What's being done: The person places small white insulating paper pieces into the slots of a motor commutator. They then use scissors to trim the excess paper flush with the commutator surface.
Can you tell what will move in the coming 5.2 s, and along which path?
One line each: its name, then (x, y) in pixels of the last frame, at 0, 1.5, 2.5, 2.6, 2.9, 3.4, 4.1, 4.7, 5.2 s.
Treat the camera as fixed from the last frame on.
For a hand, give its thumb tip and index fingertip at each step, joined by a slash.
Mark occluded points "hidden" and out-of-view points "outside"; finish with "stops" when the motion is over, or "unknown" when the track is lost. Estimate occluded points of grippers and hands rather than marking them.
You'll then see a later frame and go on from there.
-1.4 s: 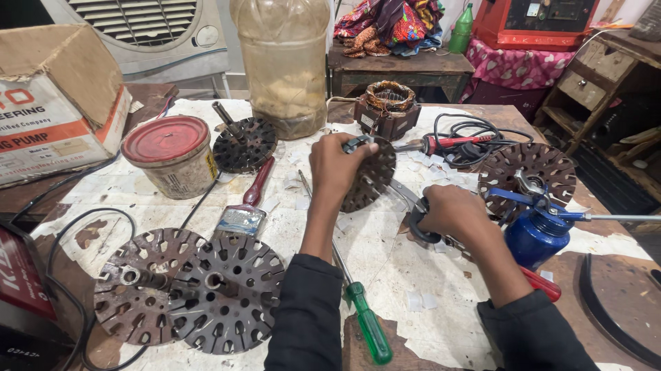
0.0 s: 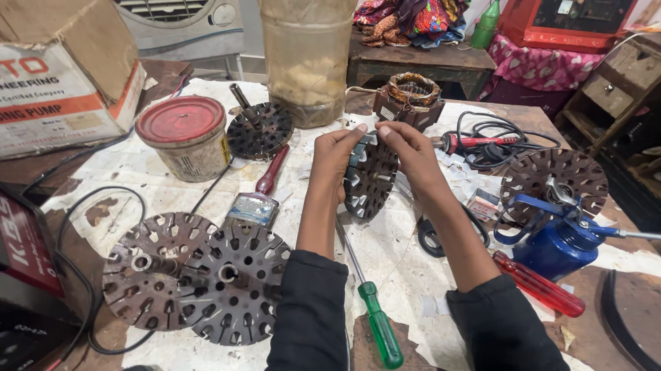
large black-handled scissors: (430, 218) (430, 218) (430, 218) (430, 218) (430, 218) (430, 218) (430, 218) (433, 219) (437, 154)
left hand: (363, 127)/(370, 139) (378, 134)/(383, 137) (374, 133)/(378, 135) (373, 133)/(378, 136) (371, 133)/(373, 141) (369, 132)/(371, 140) (361, 127)/(367, 138) (347, 122)/(346, 140) (346, 122)/(343, 142)
right hand: (384, 134)/(376, 130) (397, 139)/(384, 133) (396, 140)/(381, 130) (396, 140)/(382, 129) (393, 140)/(382, 130) (390, 138)/(378, 130) (382, 141)/(375, 127) (400, 188)/(402, 169) (412, 137)/(418, 135)

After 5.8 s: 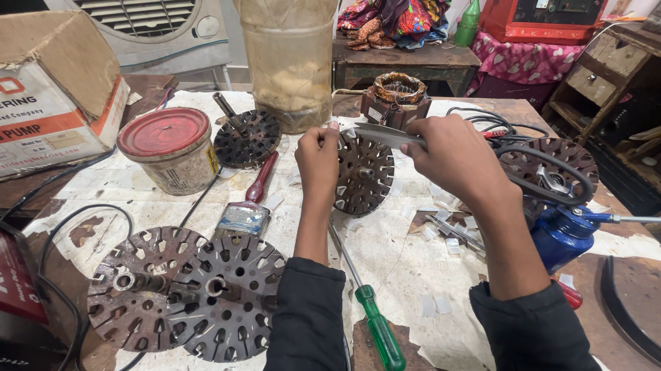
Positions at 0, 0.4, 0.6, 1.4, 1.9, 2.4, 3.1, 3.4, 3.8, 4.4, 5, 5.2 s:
slotted round metal motor core with shaft: (362, 172) (361, 171) (360, 172) (363, 171) (365, 172) (366, 171) (367, 171) (368, 171) (375, 172) stops
large black-handled scissors: (470, 155) (454, 148) (445, 149) (461, 161) (466, 163) (475, 158) (477, 166) (475, 166) (475, 167) (481, 161) stops
left hand: (334, 124)/(335, 142) (332, 125)/(334, 144) (331, 126)/(335, 140) (342, 125)/(341, 128) (342, 125)/(345, 128) (346, 124)/(346, 128) (347, 126)/(347, 128) (348, 126)/(349, 130) (356, 125)/(357, 128) stops
right hand: (403, 149)/(405, 138) (392, 119)/(418, 119) (386, 119)/(412, 126) (395, 155)/(406, 140) (409, 159)/(388, 124) (396, 142)/(384, 128) (402, 146)/(392, 141) (401, 148)/(389, 137) (401, 146)/(396, 137) (417, 152)/(396, 138) (404, 146)/(394, 142) (404, 149)/(397, 144)

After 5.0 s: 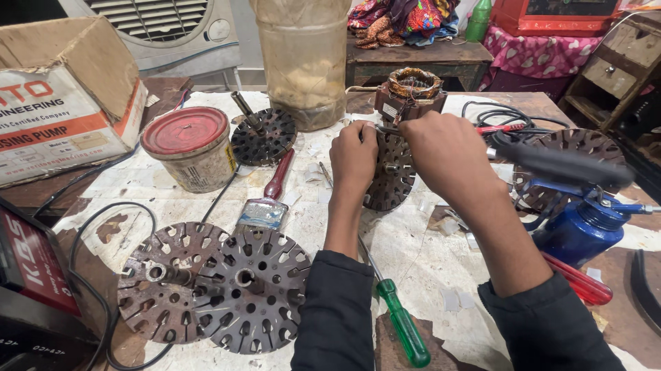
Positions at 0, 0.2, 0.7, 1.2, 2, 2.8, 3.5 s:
large black-handled scissors: (496, 151) (497, 154) (502, 151) (495, 144) (506, 141) (496, 123) (490, 112)
left hand: (370, 121)/(371, 127) (370, 121)/(371, 127) (369, 124)/(372, 126) (381, 128)/(374, 127) stops
right hand: (418, 139)/(408, 136) (419, 142)/(411, 137) (412, 136)/(416, 148) (415, 132)/(413, 146) (427, 132)/(413, 126) (417, 133)/(410, 115) (418, 131)/(424, 136)

